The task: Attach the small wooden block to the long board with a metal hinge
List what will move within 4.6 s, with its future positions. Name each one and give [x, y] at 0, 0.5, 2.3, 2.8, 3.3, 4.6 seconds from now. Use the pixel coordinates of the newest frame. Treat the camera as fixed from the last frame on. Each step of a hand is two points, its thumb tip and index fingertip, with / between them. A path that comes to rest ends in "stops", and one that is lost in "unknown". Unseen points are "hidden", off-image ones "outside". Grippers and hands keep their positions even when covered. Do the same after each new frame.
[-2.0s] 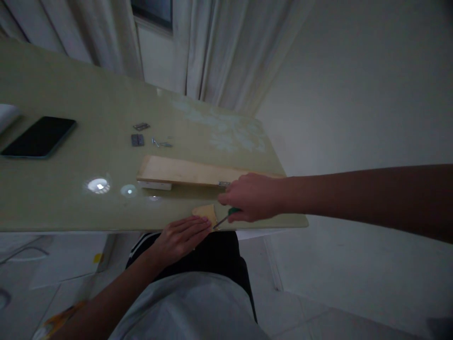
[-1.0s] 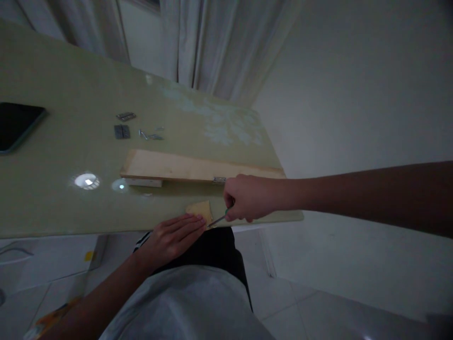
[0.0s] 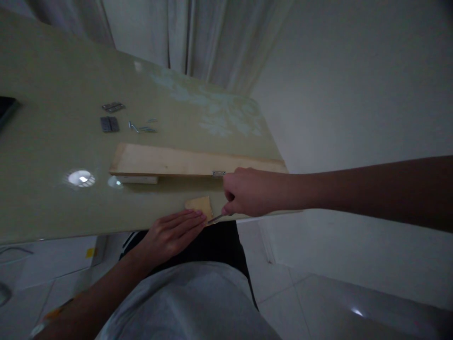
green-handled screwdriver: [222, 215] [217, 217] hidden hidden hidden [240, 203]
small wooden block: [200, 208] [200, 209] [197, 206] [201, 207] [201, 208] [229, 225]
left hand: [194, 230]/[207, 227] [195, 231]/[207, 227] [194, 230]/[205, 230] [195, 231]/[206, 227] [196, 230]/[207, 229] [219, 211]/[219, 207]
right hand: [225, 214]/[233, 206] [225, 211]/[226, 213] [213, 222]/[223, 225] [220, 224]/[227, 224] unknown

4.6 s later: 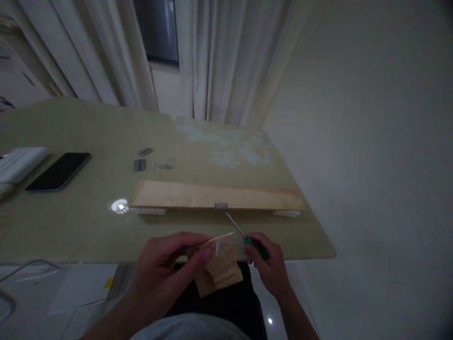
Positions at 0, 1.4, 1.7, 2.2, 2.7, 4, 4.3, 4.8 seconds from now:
green-handled screwdriver: [246, 240] [173, 156] [199, 146] [257, 170] [251, 177] [244, 180] [248, 180] [251, 181]
small wooden block: [217, 266] [184, 184] [186, 185] [223, 189] [228, 195] [228, 206] stops
silver screw: hidden hidden hidden [231, 177] [231, 185] [226, 197] stops
left hand: [209, 248]/[210, 244] [185, 183]/[175, 176] [185, 181]/[177, 176] [216, 188]/[221, 186] [212, 193]/[220, 189] [215, 199]/[224, 194] [216, 198]/[221, 191] [216, 198]/[221, 194]
right hand: [247, 245]/[245, 242] [170, 161]/[172, 155] [188, 157]/[192, 158] [235, 179]/[238, 180] [234, 182]/[233, 184] [230, 191]/[227, 193] [232, 193]/[230, 193] [230, 197]/[231, 193]

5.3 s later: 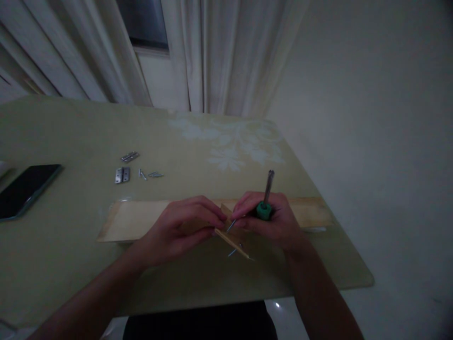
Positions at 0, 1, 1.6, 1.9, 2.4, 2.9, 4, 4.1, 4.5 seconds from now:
green-handled screwdriver: [265, 204] [234, 292] [236, 299] [237, 303] [236, 302] [233, 311] [271, 336] [270, 335] [264, 330]
small wooden block: [231, 238] [223, 280] [224, 278] [224, 277] [225, 276] [224, 277] [227, 285] stops
silver screw: [231, 226] [222, 303] hidden hidden hidden hidden [224, 307] stops
left hand: [216, 229]/[226, 229] [209, 313]/[220, 309] [218, 319]/[227, 301] [220, 313]/[227, 301] [220, 310]/[227, 298] [219, 312]/[224, 302] stops
right hand: [234, 226]/[234, 216] [223, 305]/[225, 305] [229, 302]/[225, 306] [231, 307]/[226, 311] [229, 304]/[223, 307] [228, 311]/[219, 310] outside/[278, 333] unknown

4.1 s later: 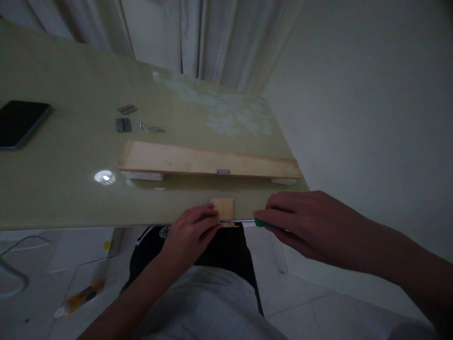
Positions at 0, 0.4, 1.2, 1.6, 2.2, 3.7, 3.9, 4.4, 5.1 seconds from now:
green-handled screwdriver: [256, 221] [252, 219] [230, 220] [233, 219] [232, 220] [226, 219] [236, 212] [227, 220] [241, 210]

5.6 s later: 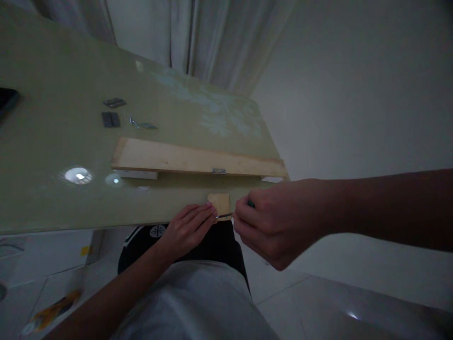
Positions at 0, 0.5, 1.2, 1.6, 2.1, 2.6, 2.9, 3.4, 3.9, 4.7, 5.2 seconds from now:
green-handled screwdriver: [231, 214] [227, 217] [235, 212] [235, 206] [229, 214] [230, 215] [235, 204] [230, 213] [235, 213] [233, 210] [240, 209]
right hand: [247, 231]/[252, 228] [251, 217]/[250, 220] [250, 210]/[243, 208] [243, 201]/[245, 196] [243, 214]/[251, 217] [249, 231]/[255, 231] [242, 208]/[245, 206] [245, 220]/[252, 223] [252, 233]/[250, 231] [249, 220]/[252, 219] [252, 217]/[245, 204]

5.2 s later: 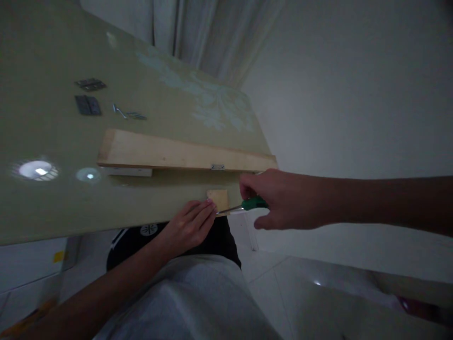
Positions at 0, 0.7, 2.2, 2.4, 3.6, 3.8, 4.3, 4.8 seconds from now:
right hand: [255, 213]/[248, 200] [255, 219]/[252, 207] [247, 203]/[252, 202] [252, 216]/[248, 211] [248, 216]/[248, 204] [250, 220]/[256, 221] [252, 216]/[244, 205] [239, 207]/[243, 196]

